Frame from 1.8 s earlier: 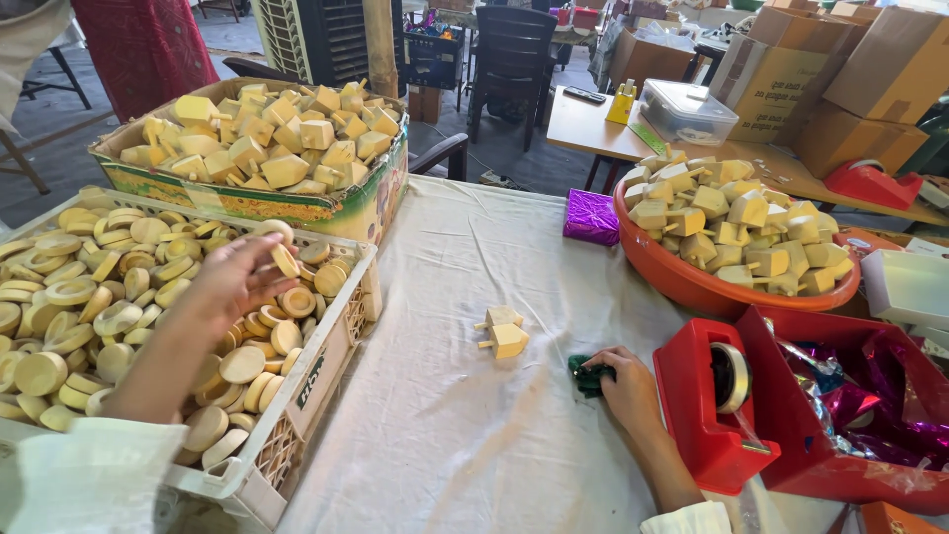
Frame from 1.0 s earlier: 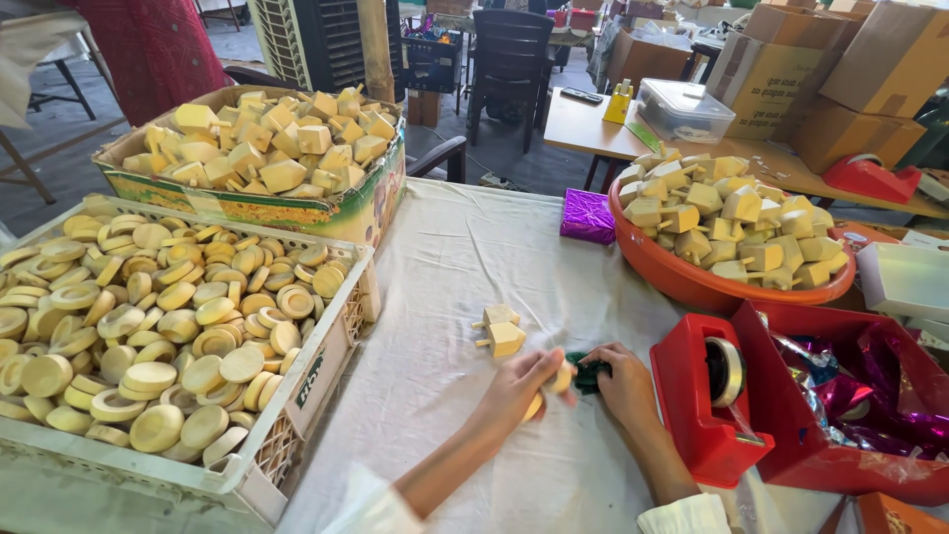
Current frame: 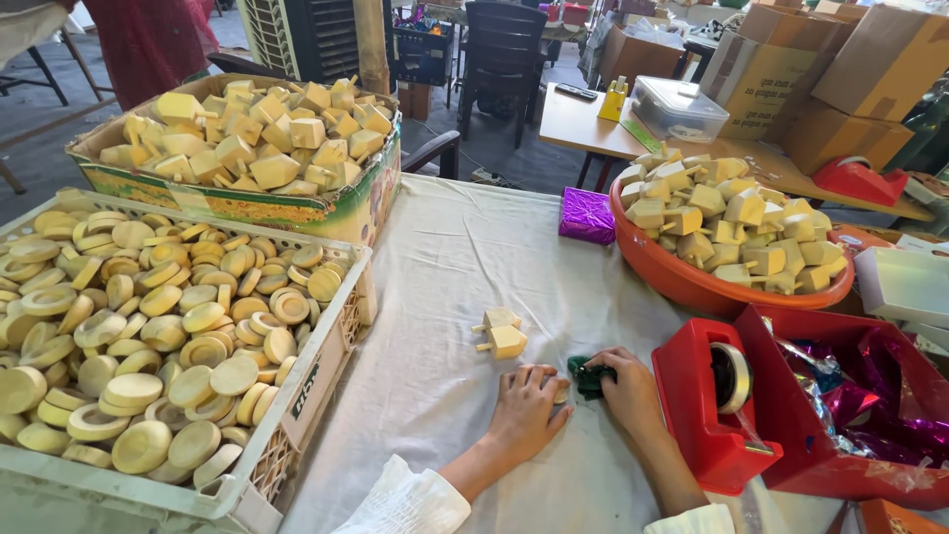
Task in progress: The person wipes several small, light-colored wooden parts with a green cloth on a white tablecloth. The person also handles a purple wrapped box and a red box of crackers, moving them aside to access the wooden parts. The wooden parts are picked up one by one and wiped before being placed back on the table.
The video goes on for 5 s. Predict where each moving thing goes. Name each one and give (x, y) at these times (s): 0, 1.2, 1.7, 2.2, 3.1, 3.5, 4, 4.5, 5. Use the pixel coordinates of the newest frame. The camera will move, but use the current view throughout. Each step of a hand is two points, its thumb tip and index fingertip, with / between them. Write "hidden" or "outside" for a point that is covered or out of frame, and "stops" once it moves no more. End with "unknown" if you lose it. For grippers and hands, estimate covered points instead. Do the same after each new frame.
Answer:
dark green cloth: (587, 377) (596, 368) (570, 391) (574, 398) (593, 375) (583, 389) (572, 391) (579, 385) (589, 398)
left hand: (570, 412)/(563, 384) (568, 409)/(556, 352) (566, 405)/(546, 354) (567, 407)/(551, 358) stops
right hand: (610, 377)/(592, 364) (614, 374)/(597, 356) (588, 398)/(566, 385) (573, 403)/(562, 390) (584, 383)/(579, 372) (571, 403)/(561, 392) (572, 391)/(566, 384) (576, 389)/(573, 386) (584, 397)/(572, 384)

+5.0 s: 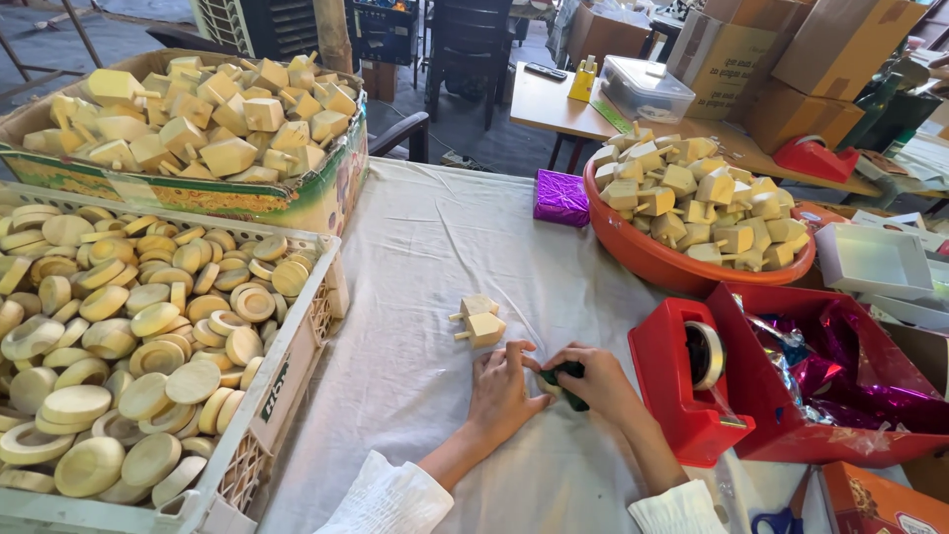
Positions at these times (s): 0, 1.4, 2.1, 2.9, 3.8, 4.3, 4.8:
dark green cloth: (565, 381) (555, 379) (543, 378) (544, 375) (558, 378) (562, 373) (551, 377)
left hand: (550, 398)/(529, 346) (540, 369)/(517, 336) (534, 366)/(529, 333) (536, 368)/(525, 332) (550, 380)/(541, 342) (547, 374)/(530, 339) (538, 374)/(529, 337)
right hand: (560, 380)/(547, 369) (549, 347)/(538, 341) (557, 339)/(548, 346) (541, 352)/(535, 346) (557, 349)/(558, 344) (553, 349)/(555, 343) (547, 350)/(539, 332)

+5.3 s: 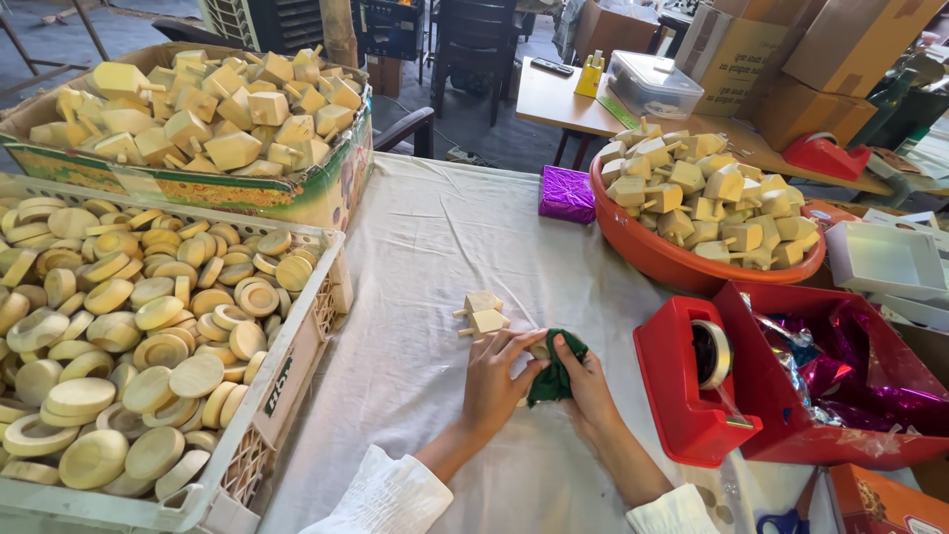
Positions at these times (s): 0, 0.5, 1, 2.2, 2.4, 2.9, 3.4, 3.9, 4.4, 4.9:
dark green cloth: (555, 368) (563, 367) (565, 370) (556, 367) (569, 367) (559, 370) (562, 371) (603, 345) (581, 354) (565, 391)
small round wooden disc: (540, 349) (542, 341) (546, 344) (538, 342) (549, 362) (537, 337) (541, 342) (520, 357) stops
small round wooden disc: (522, 396) (522, 396) (522, 396) (522, 396) (522, 396) (522, 396) (522, 396) (522, 396) (536, 362) (536, 370)
left hand: (545, 363)/(543, 330) (543, 356)/(537, 322) (548, 360)/(541, 323) (544, 367)/(531, 338) (553, 378)/(540, 352) (544, 354)/(526, 328) (548, 362)/(530, 335) (540, 369)/(528, 348) (540, 382)/(541, 350) (537, 388)/(535, 356)
right hand: (561, 339)/(542, 339) (563, 339)/(554, 328) (569, 338)/(553, 329) (555, 346)/(538, 330) (559, 341)/(551, 340) (560, 337)/(544, 321) (556, 341)/(544, 329) (598, 318)/(602, 324) (577, 336)/(576, 321) (553, 390)/(546, 378)

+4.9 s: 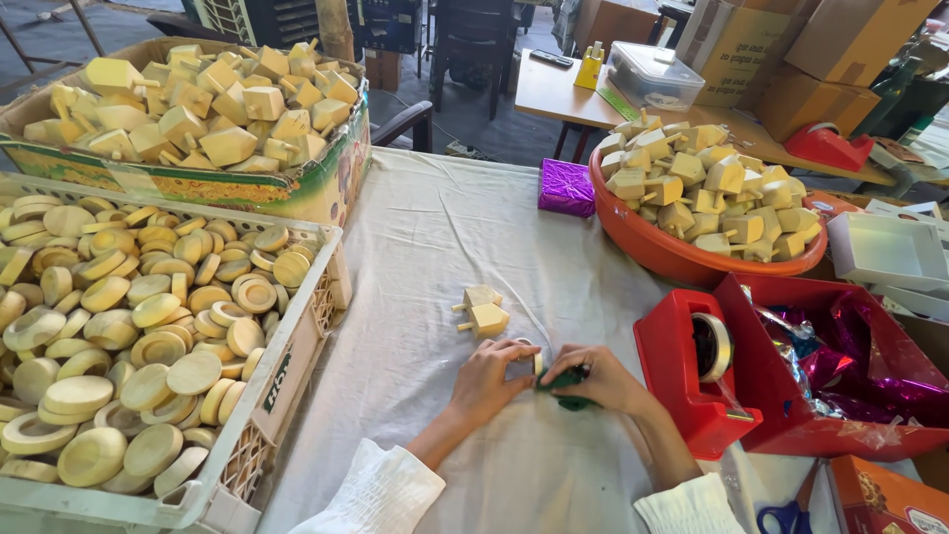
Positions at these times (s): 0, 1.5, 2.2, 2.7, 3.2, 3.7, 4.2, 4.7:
dark green cloth: (566, 386) (554, 378) (557, 364) (526, 351) (549, 349) (524, 353) (540, 366) (551, 375)
small round wooden disc: (537, 365) (528, 372) (529, 376) (530, 379) (526, 376) (531, 384) (530, 376) (530, 369)
left hand: (539, 383)/(536, 350) (532, 388)/(522, 344) (566, 396)/(541, 325) (529, 343)/(521, 328) (523, 335)/(546, 329) (519, 353)/(512, 340) (536, 387)/(516, 341) (528, 387)/(523, 348)
right hand: (555, 385)/(547, 373) (552, 394)/(536, 378) (561, 352)/(562, 342) (528, 374)/(528, 335) (562, 348)/(555, 330) (541, 353)/(524, 339) (548, 374)/(529, 357) (549, 379)/(540, 376)

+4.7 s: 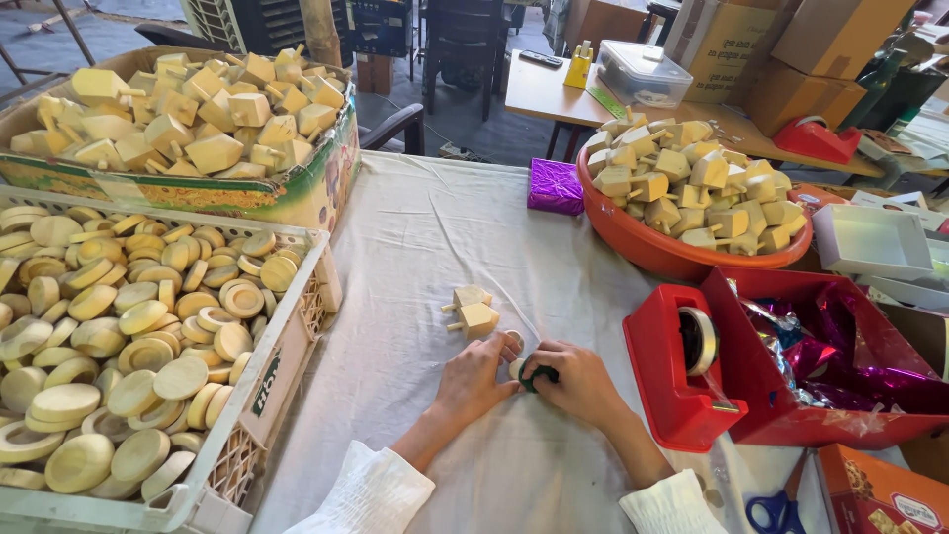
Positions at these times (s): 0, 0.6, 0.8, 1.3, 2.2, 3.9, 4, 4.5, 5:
dark green cloth: (540, 375) (558, 367) (619, 314) (872, 318) hidden hidden hidden hidden hidden
left hand: (518, 387)/(512, 349) (522, 388)/(510, 352) (524, 388)/(512, 359) (524, 389)/(512, 370) (522, 390)/(513, 373) (533, 387)/(515, 363) stops
right hand: (538, 379)/(529, 376) (551, 377)/(551, 376) (622, 324)/(614, 312) (879, 326)/(879, 318) (804, 365)/(810, 345) outside outside outside outside

